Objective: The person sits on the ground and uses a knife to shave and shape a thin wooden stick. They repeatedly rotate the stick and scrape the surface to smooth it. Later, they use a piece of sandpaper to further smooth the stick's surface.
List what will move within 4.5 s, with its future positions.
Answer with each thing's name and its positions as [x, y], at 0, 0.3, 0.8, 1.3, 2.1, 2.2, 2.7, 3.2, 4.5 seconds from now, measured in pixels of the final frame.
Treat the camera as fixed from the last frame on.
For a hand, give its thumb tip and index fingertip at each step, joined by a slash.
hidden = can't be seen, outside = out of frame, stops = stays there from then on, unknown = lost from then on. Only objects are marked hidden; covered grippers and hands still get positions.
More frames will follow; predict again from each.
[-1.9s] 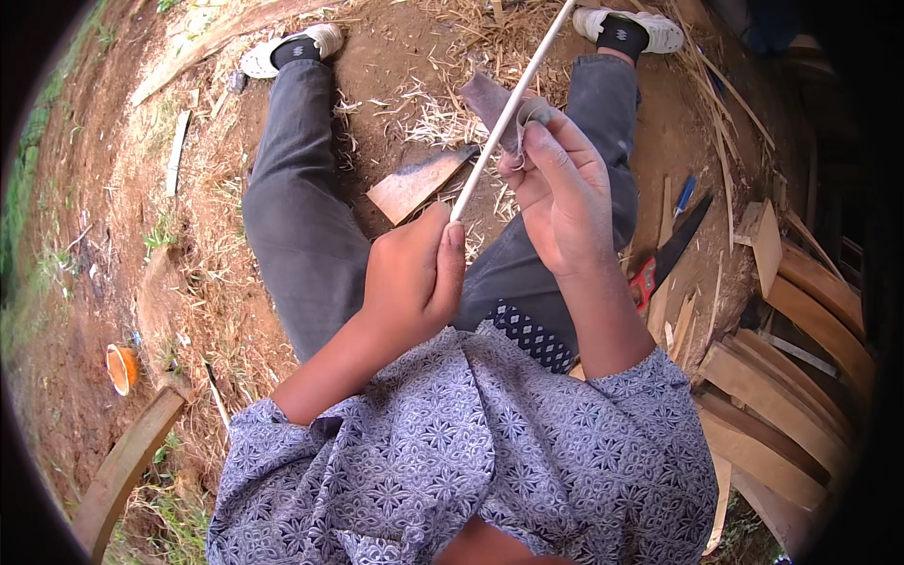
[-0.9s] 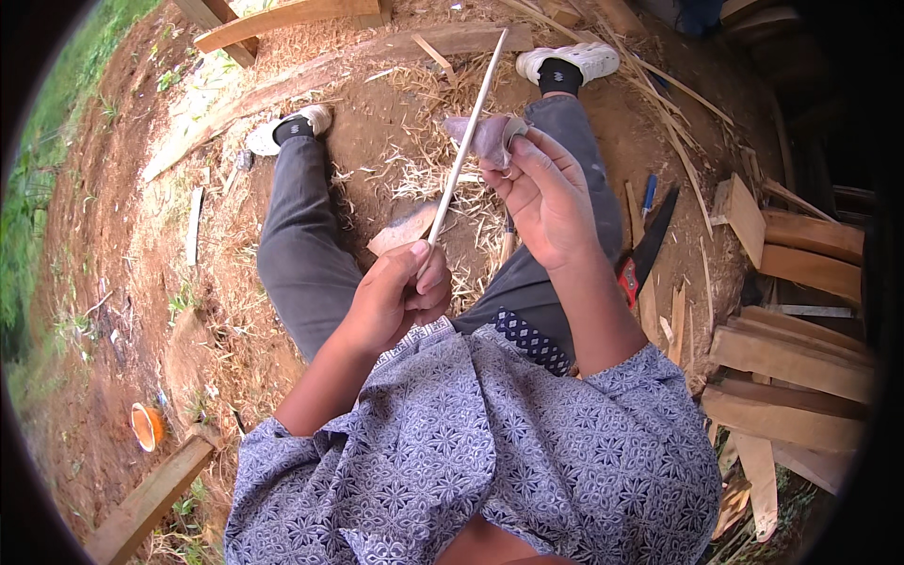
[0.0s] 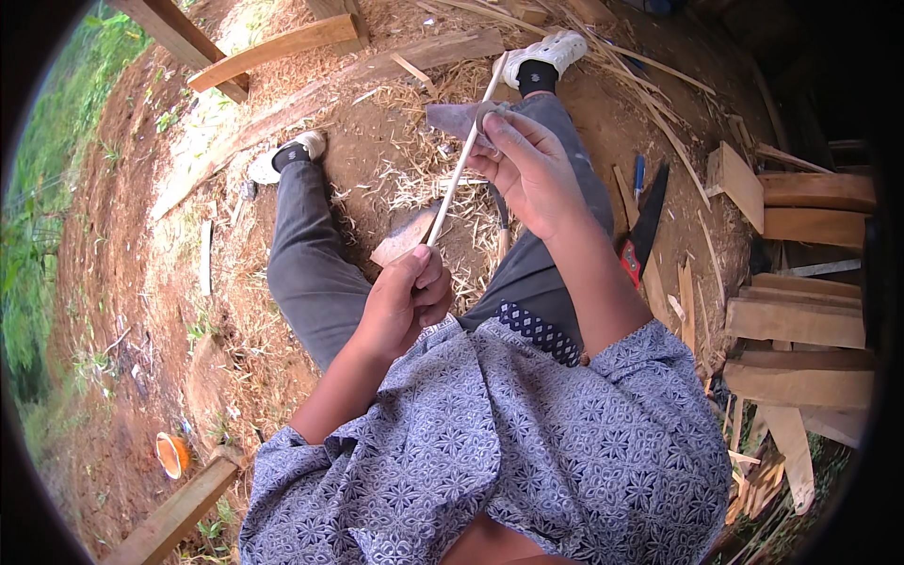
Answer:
thin wooden stick: [465, 153] [461, 153] [471, 159] [464, 157] [479, 172] [478, 170] [464, 169] [503, 183] [450, 184]
piece of sandpaper: [466, 121] [454, 125] [456, 144] [436, 150] [454, 141] [445, 151] [429, 171] [512, 89] [417, 172]
left hand: [420, 242]/[422, 282] [437, 247]/[460, 261] [434, 242]/[441, 277] [438, 246]/[441, 281] [447, 266]/[442, 293] [444, 261]/[438, 288] [442, 263]/[438, 291] [450, 278]/[446, 303] [431, 276]/[431, 302]
right hand: [498, 119]/[474, 115] [477, 114]/[454, 117] [482, 125]/[458, 137] [482, 109]/[450, 120] [501, 114]/[475, 111] [492, 122]/[467, 119] [481, 128]/[444, 137] [522, 93]/[495, 84] [465, 127]/[442, 122]

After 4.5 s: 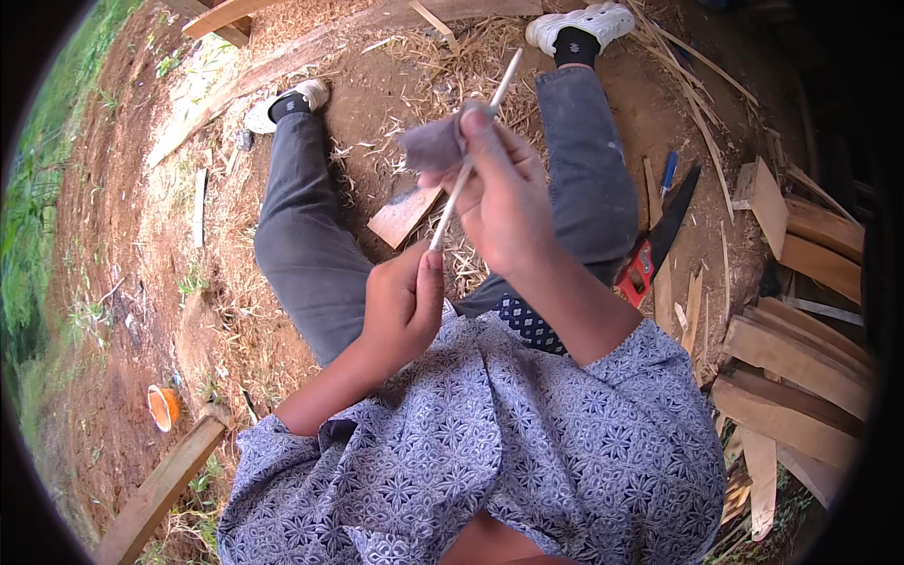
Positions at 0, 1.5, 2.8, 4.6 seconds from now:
thin wooden stick: [472, 155] [462, 183] [442, 162] [475, 146]
piece of sandpaper: [438, 143] [600, 56] [420, 119] [472, 111]
left hand: [441, 259]/[438, 286] [414, 276]/[411, 308] [421, 251]/[432, 274] [459, 236]/[469, 272]
right hand: [503, 96]/[474, 86] [635, 66]/[609, 54] [456, 95]/[437, 111] [498, 61]/[473, 100]

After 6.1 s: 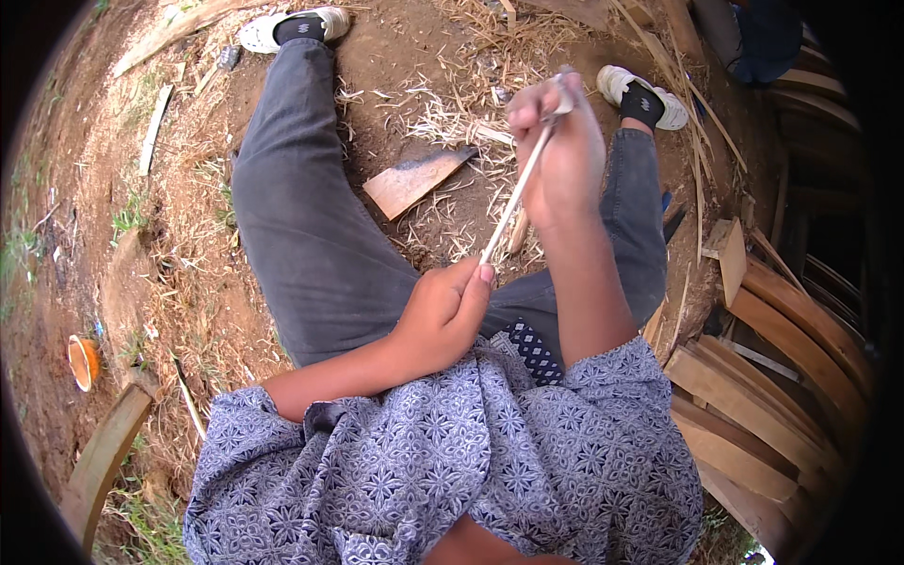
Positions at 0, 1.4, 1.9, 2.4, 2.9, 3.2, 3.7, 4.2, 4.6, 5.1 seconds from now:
thin wooden stick: [525, 172] [510, 147] [519, 138] [527, 154] [527, 151] [560, 192] [546, 182] [538, 177] [532, 182] [538, 174]
piece of sandpaper: [558, 96] [504, 139] [507, 142] [529, 134] [523, 137] [598, 102] [580, 114] [556, 134] [551, 121] [550, 121]
left hand: [484, 260]/[478, 285] [487, 256]/[480, 277] [494, 252]/[488, 274] [494, 260]/[489, 279] [495, 256]/[488, 282] [502, 275]/[492, 296] [493, 269]/[486, 290] [496, 263]/[488, 284] [492, 275]/[487, 301] [498, 271]/[490, 293]
right hand: [572, 80]/[543, 108] [555, 93]/[521, 125] [573, 89]/[529, 117] [569, 95]/[532, 118] [570, 96]/[530, 116] [612, 92]/[566, 108] [582, 106]/[539, 137] [577, 106]/[533, 130] [565, 99]/[518, 122] [557, 109]/[510, 137]

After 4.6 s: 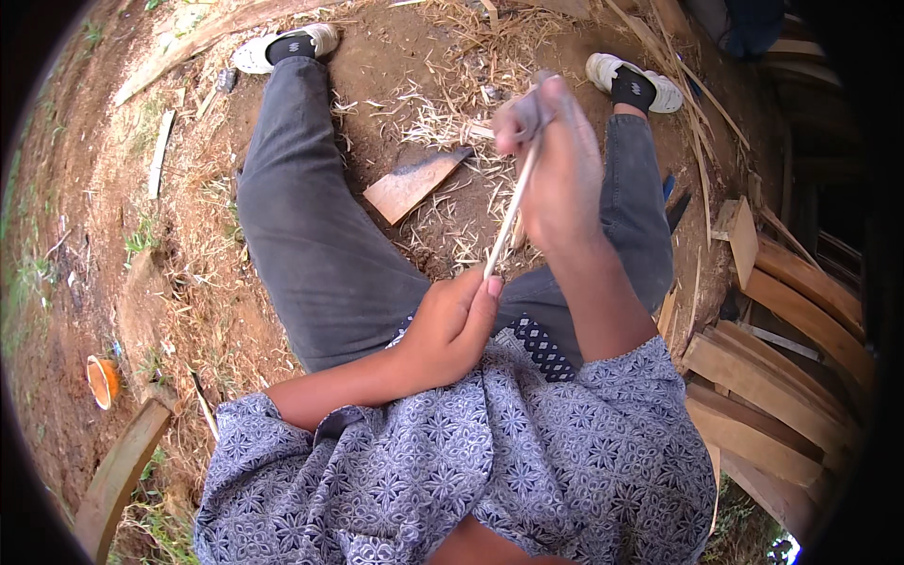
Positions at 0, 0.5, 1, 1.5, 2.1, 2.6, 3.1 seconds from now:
thin wooden stick: [524, 175] [528, 166] [537, 176] [507, 148] [497, 154] [520, 154] [519, 171]
piece of sandpaper: [531, 110] [529, 110] [548, 109] [474, 174] [497, 149] [531, 144] [534, 169]
left hand: [490, 271]/[488, 297] [495, 266]/[490, 289] [494, 267]/[488, 294] [484, 255]/[484, 287] [438, 235]/[439, 242] [455, 232]/[451, 236] [455, 242]/[448, 268]
right hand: [542, 87]/[500, 115] [535, 97]/[492, 131] [566, 87]/[523, 112] [522, 118]/[479, 149] [527, 174]/[511, 137] [565, 181]/[549, 142] [563, 172]/[537, 158]

